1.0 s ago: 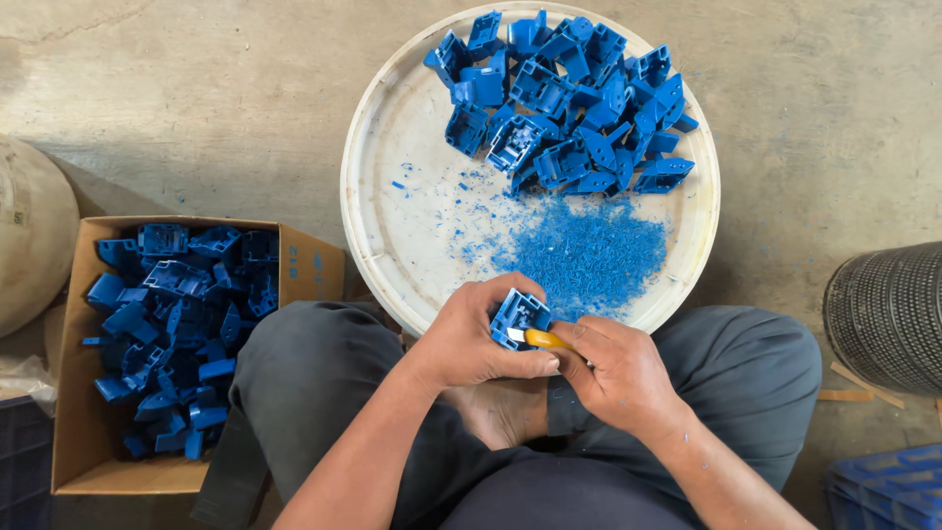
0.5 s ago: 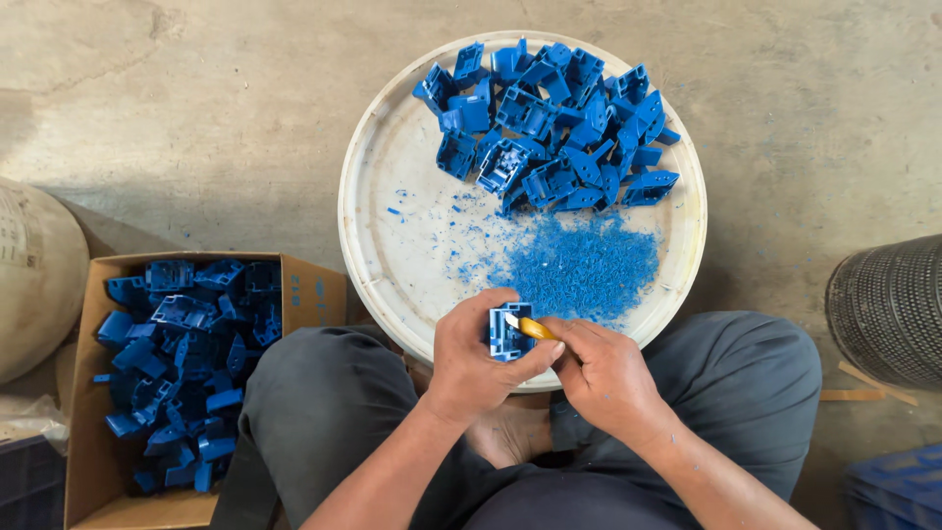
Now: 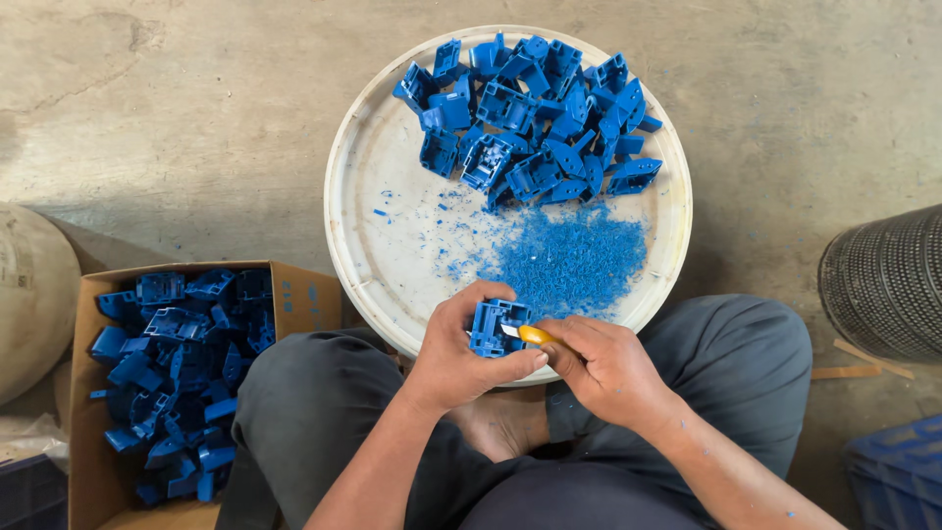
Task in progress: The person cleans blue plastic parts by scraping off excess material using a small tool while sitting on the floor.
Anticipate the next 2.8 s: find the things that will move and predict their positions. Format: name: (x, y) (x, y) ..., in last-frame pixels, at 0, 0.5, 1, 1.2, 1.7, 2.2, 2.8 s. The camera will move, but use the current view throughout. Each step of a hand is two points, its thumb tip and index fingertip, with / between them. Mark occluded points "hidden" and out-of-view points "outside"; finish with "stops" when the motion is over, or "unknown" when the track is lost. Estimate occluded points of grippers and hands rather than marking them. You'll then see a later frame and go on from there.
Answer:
left hand: (539, 359)/(518, 311) (534, 364)/(519, 312) (527, 359)/(517, 309) (519, 352)/(515, 307) (517, 355)/(518, 313) (524, 357)/(514, 311) (542, 349)/(514, 306)
right hand: (544, 352)/(539, 326) (547, 356)/(541, 334) (546, 354)/(540, 332) (549, 350)/(542, 336) (547, 349)/(544, 341) (539, 345)/(534, 319) (549, 333)/(546, 342)

